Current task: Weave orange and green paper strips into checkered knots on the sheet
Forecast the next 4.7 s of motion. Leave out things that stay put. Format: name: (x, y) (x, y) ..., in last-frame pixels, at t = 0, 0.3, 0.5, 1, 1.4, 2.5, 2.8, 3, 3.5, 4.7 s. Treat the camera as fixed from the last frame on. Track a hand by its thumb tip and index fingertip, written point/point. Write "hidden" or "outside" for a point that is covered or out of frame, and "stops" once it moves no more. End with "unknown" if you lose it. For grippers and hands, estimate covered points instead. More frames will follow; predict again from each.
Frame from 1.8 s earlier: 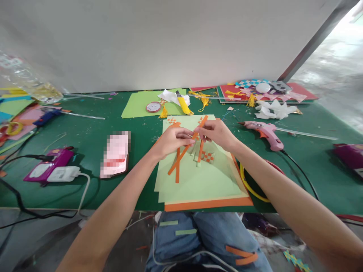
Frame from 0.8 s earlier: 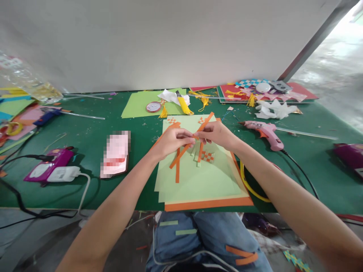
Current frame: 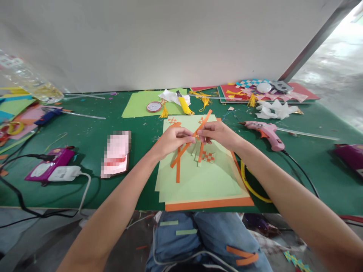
long orange paper strip: (193, 137) (193, 138) (193, 138) (192, 137) (193, 138) (195, 130) (193, 130) (187, 126) (182, 133) (176, 146)
left hand: (197, 139)/(194, 140) (197, 139)/(194, 140) (197, 139)/(193, 141) (196, 135)/(192, 138) (196, 136)/(193, 140) (192, 130)/(193, 129) (197, 136)/(193, 138) (194, 132)/(192, 133) (201, 138)/(198, 134) (204, 148)/(204, 146)
right hand: (195, 132)/(200, 138) (192, 136)/(200, 141) (193, 136)/(199, 141) (192, 142)/(196, 141) (192, 140)/(198, 144) (193, 138)/(199, 142) (192, 142)/(198, 143) (195, 138)/(198, 137) (210, 136)/(208, 140) unknown

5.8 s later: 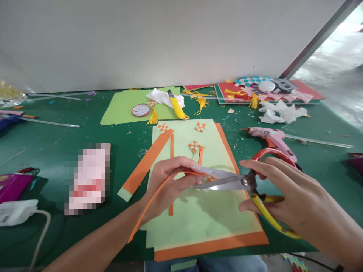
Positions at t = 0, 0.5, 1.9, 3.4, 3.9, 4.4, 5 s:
scissors with red and yellow handles: (248, 183) (244, 182) (256, 180) hidden hidden (244, 176) (239, 177)
right hand: (243, 200)/(243, 165) (245, 193)/(240, 165) (254, 194)/(248, 164) unknown

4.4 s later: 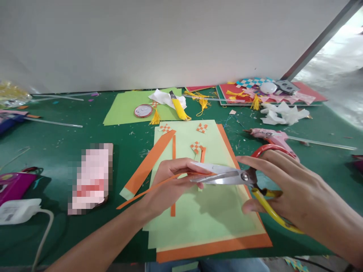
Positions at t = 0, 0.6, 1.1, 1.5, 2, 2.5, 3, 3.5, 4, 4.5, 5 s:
long orange paper strip: (163, 182) (164, 178) (163, 179) (163, 179) (171, 180) (169, 187) (170, 184) (166, 165) (178, 159) (185, 166) (189, 169)
scissors with red and yellow handles: (247, 177) (243, 178) (242, 180) (244, 178) (246, 176) (244, 180) (244, 180) (245, 181) (252, 179) (255, 183) (255, 183)
checkered paper knot with green tails: (196, 147) (196, 147) (196, 147) (196, 147) (196, 147) (196, 147) (196, 147) (185, 138) stops
left hand: (211, 179)/(209, 176) (207, 174)/(207, 170) (204, 179)/(204, 171) (205, 177)/(204, 174) (207, 180)/(208, 176) (207, 179)/(206, 175) (205, 181)/(206, 176) (205, 182)/(205, 179) (206, 173)/(207, 169) (203, 171)/(203, 171) (203, 170)/(204, 172)
right hand: (243, 202)/(239, 160) (246, 194)/(236, 162) (242, 199)/(234, 168) unknown

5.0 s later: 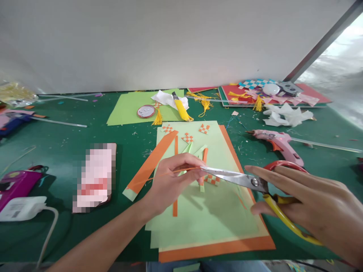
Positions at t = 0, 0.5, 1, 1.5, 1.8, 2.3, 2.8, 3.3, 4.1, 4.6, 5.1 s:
long orange paper strip: (193, 168) (188, 172) (190, 169) (190, 179) (189, 181) (189, 184) (199, 175) (201, 171) (207, 174) (214, 178) (213, 179)
scissors with red and yellow handles: (258, 184) (253, 182) (255, 180) (244, 181) (245, 184) (245, 185) (253, 173) (243, 169) (249, 181) (268, 187) (263, 189)
left hand: (206, 170)/(207, 172) (209, 172)/(209, 175) (207, 171)/(208, 172) (212, 182)/(212, 179) (211, 186)/(212, 181) (212, 186)/(212, 185) (218, 184)/(213, 186) (217, 181)/(216, 186) (214, 179)/(218, 179) (212, 180)/(219, 178) (208, 177)/(214, 181)
right hand: (260, 201)/(248, 172) (248, 203)/(243, 168) (250, 202)/(245, 167) (242, 204)/(234, 168) (244, 205)/(233, 171) (245, 201)/(237, 173) (239, 195)/(234, 175) (232, 187)/(230, 169) (244, 196)/(234, 178) (265, 201)/(250, 181) (266, 202)/(247, 184)

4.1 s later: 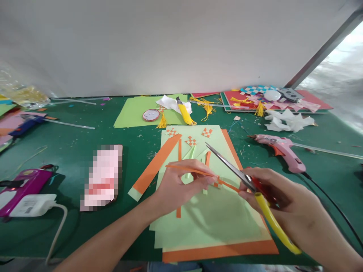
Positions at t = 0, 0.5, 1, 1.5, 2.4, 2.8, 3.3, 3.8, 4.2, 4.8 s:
long orange paper strip: (210, 176) (217, 180) (216, 180) (217, 181) (212, 172) (180, 161) (170, 209) (170, 195) (185, 192) (192, 160)
scissors with red and yellow handles: (250, 183) (269, 189) (264, 191) (264, 191) (264, 182) (242, 165) (234, 163) (242, 169) stops
left hand: (217, 180)/(221, 180) (215, 182)/(222, 179) (212, 178)/(217, 181) (210, 178)/(215, 181) (196, 157)/(194, 160) (177, 141)/(179, 146) (174, 140)/(175, 165) (172, 141)/(174, 170) (170, 137)/(170, 158) (161, 131)/(161, 151)
right hand: (246, 199)/(236, 181) (266, 204)/(252, 184) (267, 205)/(249, 187) (263, 202)/(247, 186) (261, 195)/(251, 179) (247, 177)/(244, 164) (242, 178)/(235, 174) (169, 210)/(174, 221) (182, 196)/(192, 205) (209, 170)/(206, 161)

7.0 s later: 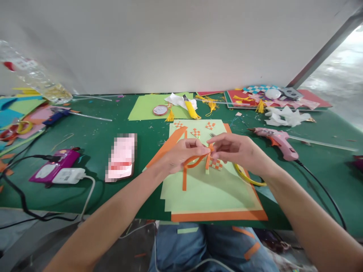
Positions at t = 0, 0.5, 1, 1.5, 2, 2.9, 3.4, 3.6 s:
long orange paper strip: (196, 162) (198, 167) (197, 163) (199, 163) (199, 168) (199, 168) (200, 172) (200, 172)
right hand: (211, 156)/(206, 145) (210, 158)/(208, 153) (211, 157)/(208, 150) (213, 150)/(214, 155) (213, 151)/(212, 155) (214, 151)/(211, 151) (213, 150)/(213, 155) (213, 148)/(213, 155)

